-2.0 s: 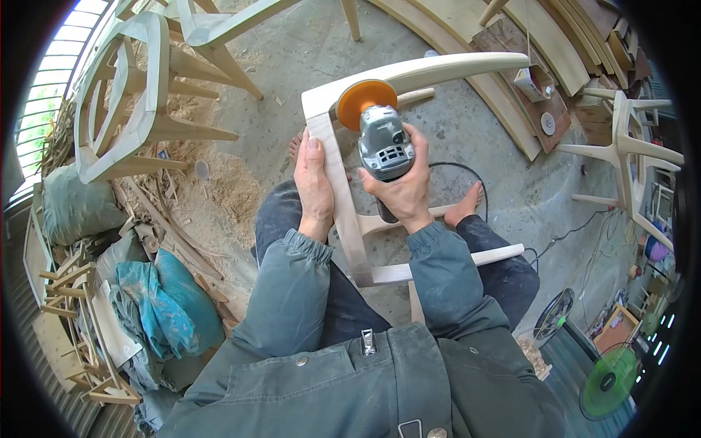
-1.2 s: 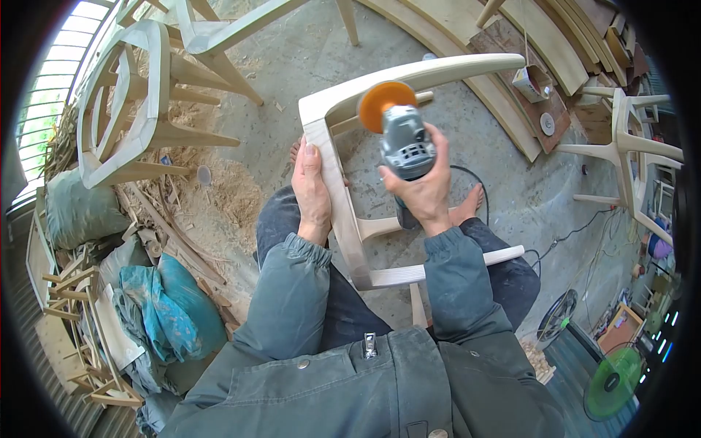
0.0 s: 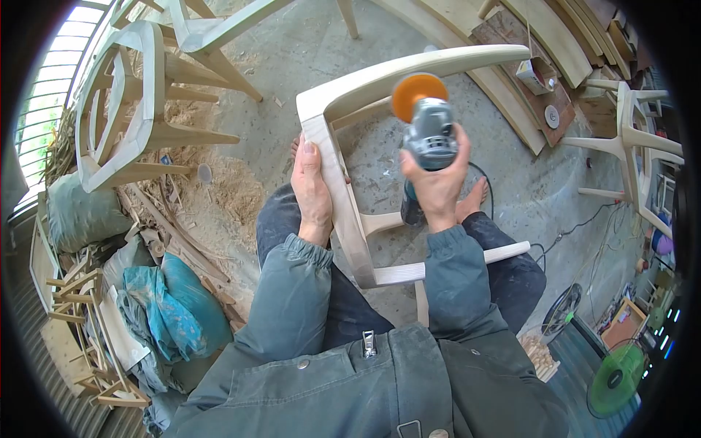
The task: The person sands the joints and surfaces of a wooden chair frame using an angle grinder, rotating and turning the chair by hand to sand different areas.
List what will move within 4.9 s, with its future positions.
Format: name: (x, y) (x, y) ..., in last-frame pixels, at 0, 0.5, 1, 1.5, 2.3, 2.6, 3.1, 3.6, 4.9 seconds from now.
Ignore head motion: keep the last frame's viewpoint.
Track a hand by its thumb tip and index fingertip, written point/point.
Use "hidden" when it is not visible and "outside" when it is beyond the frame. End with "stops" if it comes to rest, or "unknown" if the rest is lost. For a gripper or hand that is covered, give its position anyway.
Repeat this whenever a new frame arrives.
wooden chair frame: (344, 199) (355, 194) (345, 197) (343, 195) (340, 196) (341, 200) (342, 203) (341, 201) (363, 247)
teal angle grinder with orange disc: (429, 140) (395, 142) (487, 161) (432, 198) (408, 191) (409, 199) (423, 248) (406, 250) (562, 405)
left hand: (310, 146)/(323, 131) (306, 143)/(340, 140) (304, 145)/(325, 142) (307, 145)/(314, 131) (296, 149)/(309, 132) (301, 147)/(311, 127) (301, 147)/(314, 127) (302, 150)/(316, 129) (347, 201)/(340, 177)
right hand: (398, 159)/(443, 123) (384, 169)/(420, 120) (510, 141)/(497, 126) (429, 196)/(419, 145) (393, 160)/(382, 150) (384, 189)/(388, 143) (428, 211)/(400, 218) (404, 220)/(382, 223) (579, 415)/(594, 367)

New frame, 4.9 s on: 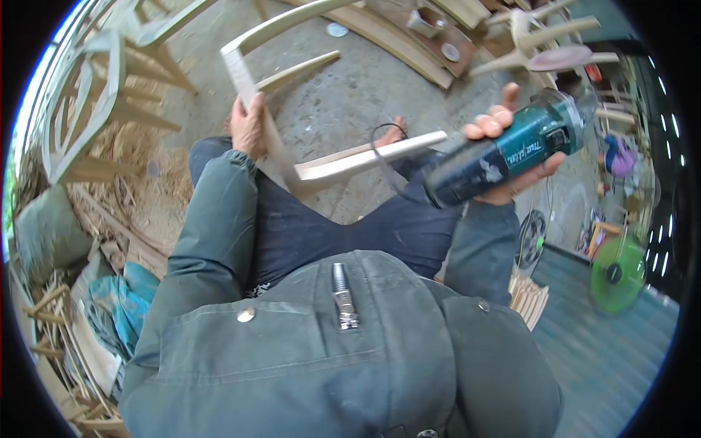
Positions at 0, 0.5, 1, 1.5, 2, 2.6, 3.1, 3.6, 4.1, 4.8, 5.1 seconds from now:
wooden chair frame: (279, 142) (274, 140) (265, 132) (257, 130) (267, 142) (285, 125) (282, 130) (345, 70) (378, 71) (382, 81) (357, 82)
teal angle grinder with orange disc: (515, 145) (617, 220) (429, 233) (434, 201) (438, 173) (439, 182) stops
left hand: (257, 96)/(253, 91) (274, 122)/(265, 122) (271, 121)/(256, 124) (260, 122)/(246, 132) (272, 117)/(262, 125) (271, 113)/(273, 120) (242, 90)/(272, 101) (390, 8)/(389, 32) (291, 89)/(269, 98) (316, 120)/(308, 128) (312, 150)/(303, 160)
right hand: (552, 151)/(504, 87) (600, 199)/(613, 201) (432, 221)/(430, 226) (432, 195)/(438, 197) (397, 129)/(407, 114) (461, 182)/(470, 183) (365, 144)/(384, 133) (395, 104)/(412, 88) (458, 74)/(473, 72) (471, 79)/(475, 75) (455, 58)/(456, 63)

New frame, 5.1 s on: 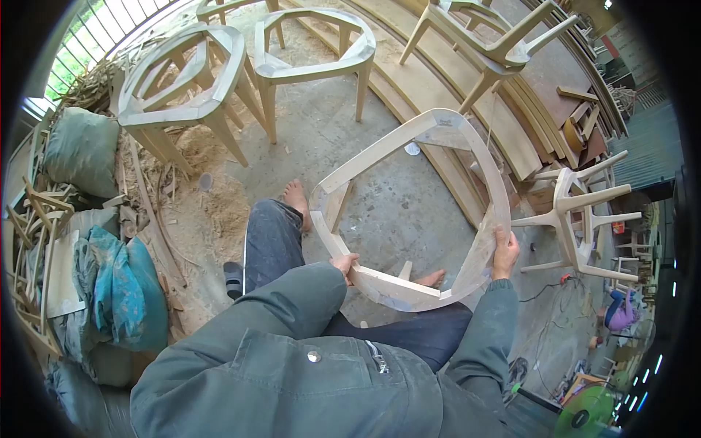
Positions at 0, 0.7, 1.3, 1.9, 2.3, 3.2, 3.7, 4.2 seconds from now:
wooden chair frame: (414, 210) (412, 210) (406, 184) (406, 179) (402, 183) stops
left hand: (356, 254)/(343, 257) (346, 197)/(348, 192) (328, 185)/(331, 186) (357, 238)/(341, 223) (376, 275)/(370, 262) (462, 415)/(440, 405) (451, 399)/(446, 394) (358, 280)/(354, 278)
right hand: (500, 226)/(499, 227) (494, 239)/(483, 237) (463, 245)/(461, 246) (447, 291)/(462, 288) (423, 312)/(451, 299) (403, 302)/(425, 291) (407, 302)/(426, 295) (516, 373)/(514, 375)

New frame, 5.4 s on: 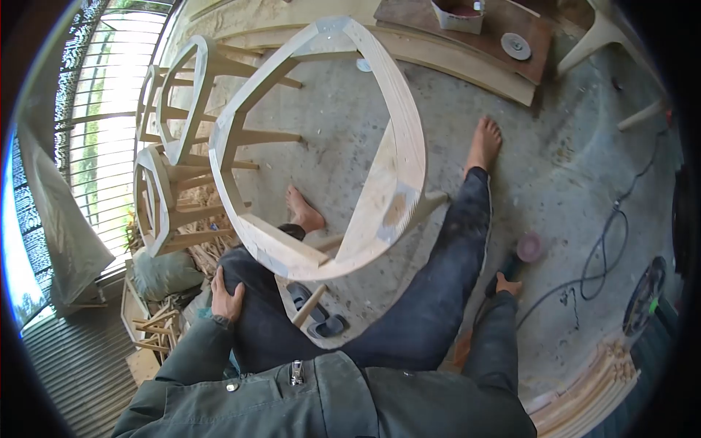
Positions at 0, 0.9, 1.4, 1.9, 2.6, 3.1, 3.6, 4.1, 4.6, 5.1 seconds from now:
teal angle grinder with orange disc: (513, 266) outside outside (226, 415) (214, 366) (228, 320) (224, 305) (229, 297) (259, 337) (196, 270)
left hand: (241, 285)/(217, 265) (169, 318)/(152, 299) (254, 435)/(235, 404) (240, 417)/(246, 382) (230, 352)/(258, 343) (220, 296)/(263, 286) (223, 284)/(269, 280) (221, 277)/(260, 274) (290, 306)/(332, 299) (202, 257)/(231, 240)
right hand: (499, 272)/(518, 282) (463, 371)/(466, 335) outside/(214, 415) (224, 419)/(230, 391) (218, 368)/(223, 341) (244, 297)/(257, 270) (249, 281)/(259, 252) (238, 274)/(250, 248) (304, 308)/(320, 281) (217, 260)/(227, 223)

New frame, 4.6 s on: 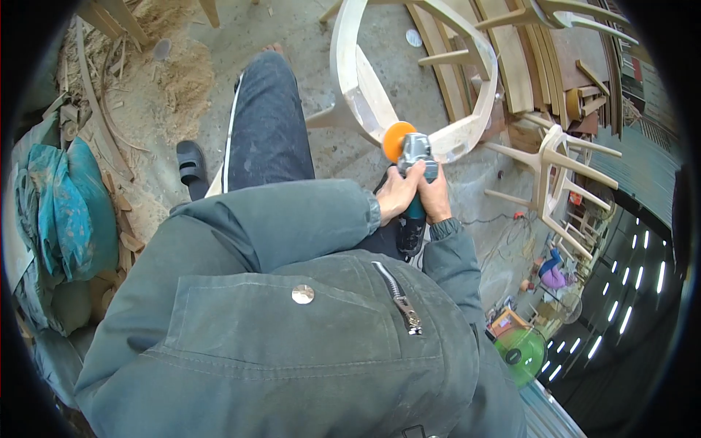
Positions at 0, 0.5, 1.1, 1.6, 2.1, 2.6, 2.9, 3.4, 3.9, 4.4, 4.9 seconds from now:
teal angle grinder with orange disc: (415, 181) (383, 75) (423, 4) outside (469, 39) (496, 84) (495, 121) (456, 195) (479, 171) (398, 158) (425, 185)
left hand: (418, 164)/(400, 174) (369, 51)/(385, 68) (345, 8)/(327, 12) (356, 31)/(331, 35) (359, 40)/(338, 32) (357, 38)/(339, 32) (355, 40)/(336, 34) (346, 38)/(341, 39) (348, 41)/(341, 42) (337, 30)/(327, 35) (312, 19)/(308, 29)
right hand: (410, 171)/(421, 158) (368, 69)/(378, 50) outside outside (474, 8)/(467, 17) (511, 58)/(502, 66) (510, 99)/(501, 105) (467, 176)/(463, 175) (492, 148)/(484, 149) (387, 146)/(405, 126) (419, 168)/(429, 155)

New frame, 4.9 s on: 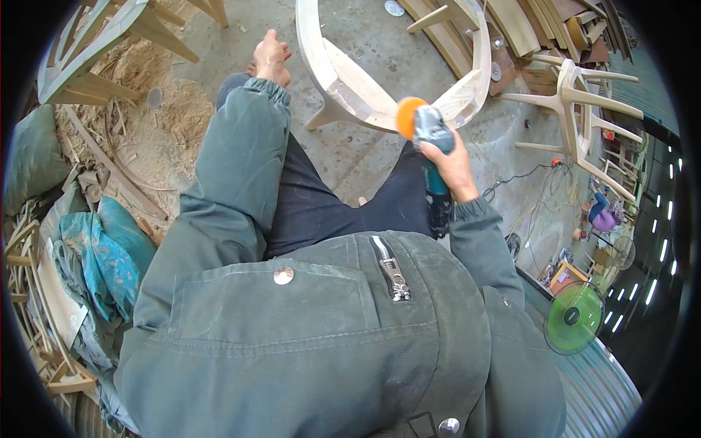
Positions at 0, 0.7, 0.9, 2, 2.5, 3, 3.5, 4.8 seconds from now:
wooden chair frame: (392, 49) (391, 49) (389, 49) (422, 60) (417, 64) (414, 61) (429, 47) (425, 59)
teal angle grinder with orange disc: (434, 159) (391, 143) (372, 125) (525, 228) (477, 200) (451, 177) (486, 185) hidden
left hand: (268, 31)/(272, 39) (297, 38)/(298, 40) (294, 37)/(296, 39) (305, 51)/(297, 56) (299, 55)/(296, 58) (308, 52)/(302, 60) (311, 54)/(303, 54) unknown
right hand: (421, 144)/(432, 127) (376, 140)/(401, 99) (366, 133)/(389, 90) (538, 235)/(534, 217) (452, 208)/(456, 209) (421, 186)/(429, 192) (445, 189)/(453, 189) (374, 136)/(388, 100)

